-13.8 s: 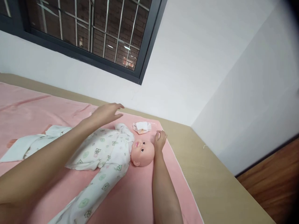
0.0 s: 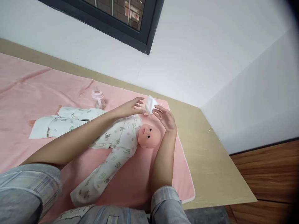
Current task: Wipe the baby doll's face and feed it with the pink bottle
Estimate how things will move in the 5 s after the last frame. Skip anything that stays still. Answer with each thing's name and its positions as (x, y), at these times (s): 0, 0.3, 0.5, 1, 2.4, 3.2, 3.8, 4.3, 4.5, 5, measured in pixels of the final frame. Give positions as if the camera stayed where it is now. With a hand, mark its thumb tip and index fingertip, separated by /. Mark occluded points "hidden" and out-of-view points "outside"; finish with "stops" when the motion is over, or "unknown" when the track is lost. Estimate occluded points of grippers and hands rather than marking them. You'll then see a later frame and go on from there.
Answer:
white folded tissue: (150, 105) (143, 109) (141, 111) (134, 120) (140, 129) (143, 126) (143, 129) (143, 125) (141, 129) (140, 130)
left hand: (147, 112)/(145, 99) (141, 116)/(144, 112) (138, 118)/(140, 114) (138, 121)/(134, 120) (139, 128)/(138, 132) (138, 125)/(142, 129) (138, 127)/(143, 132) (135, 125)/(142, 128) (135, 128)/(140, 133) (136, 130)/(136, 134)
right hand: (166, 110)/(157, 107) (163, 112)/(152, 108) (158, 113)/(149, 111) (154, 122)/(146, 122) (155, 117)/(153, 117) stops

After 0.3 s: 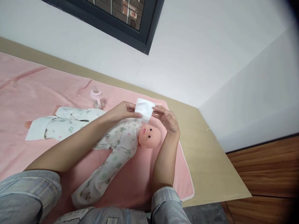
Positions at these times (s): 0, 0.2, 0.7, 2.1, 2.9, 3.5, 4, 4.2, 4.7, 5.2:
white folded tissue: (144, 110) (142, 111) (135, 120) (141, 129) (143, 127) (144, 129) (143, 126) (141, 130) (141, 130) (141, 126)
left hand: (143, 116)/(145, 112) (140, 118)/(141, 114) (140, 121)/(136, 120) (139, 129)/(138, 132) (139, 126)/(143, 129) (139, 128)/(144, 132) (136, 125)/(143, 128) (136, 129)/(140, 133) (136, 130)/(137, 134) (138, 128)/(138, 131)
right hand: (165, 112)/(153, 109) (159, 113)/(151, 112) (156, 122)/(147, 122) (154, 117)/(152, 118) stops

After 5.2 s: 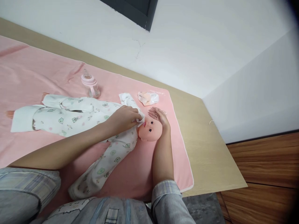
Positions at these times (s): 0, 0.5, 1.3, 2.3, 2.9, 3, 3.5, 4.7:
pink baby bottle: (91, 84) (91, 84) (91, 84) (91, 84) (91, 84) (91, 84) (90, 85) (116, 84)
clear bottle cap: hidden hidden hidden hidden (158, 113) (158, 113) (158, 113) (76, 62)
white folded tissue: (141, 118) (143, 117) (144, 119) (132, 99) (150, 90) (150, 95) (152, 99) hidden
left hand: (137, 120)/(137, 123) (135, 117)/(142, 120) (137, 119)/(144, 122) (122, 100)/(126, 93) (74, 67)/(75, 67) (75, 70)/(76, 68) (87, 91)/(88, 74) (113, 95)/(118, 71)
right hand: (156, 109)/(153, 108) (156, 109)/(153, 108) (156, 109)/(153, 108) (136, 97)/(131, 99) (151, 95)/(150, 89) (153, 97)/(151, 93) (164, 109)/(167, 105) (109, 82)/(122, 53)

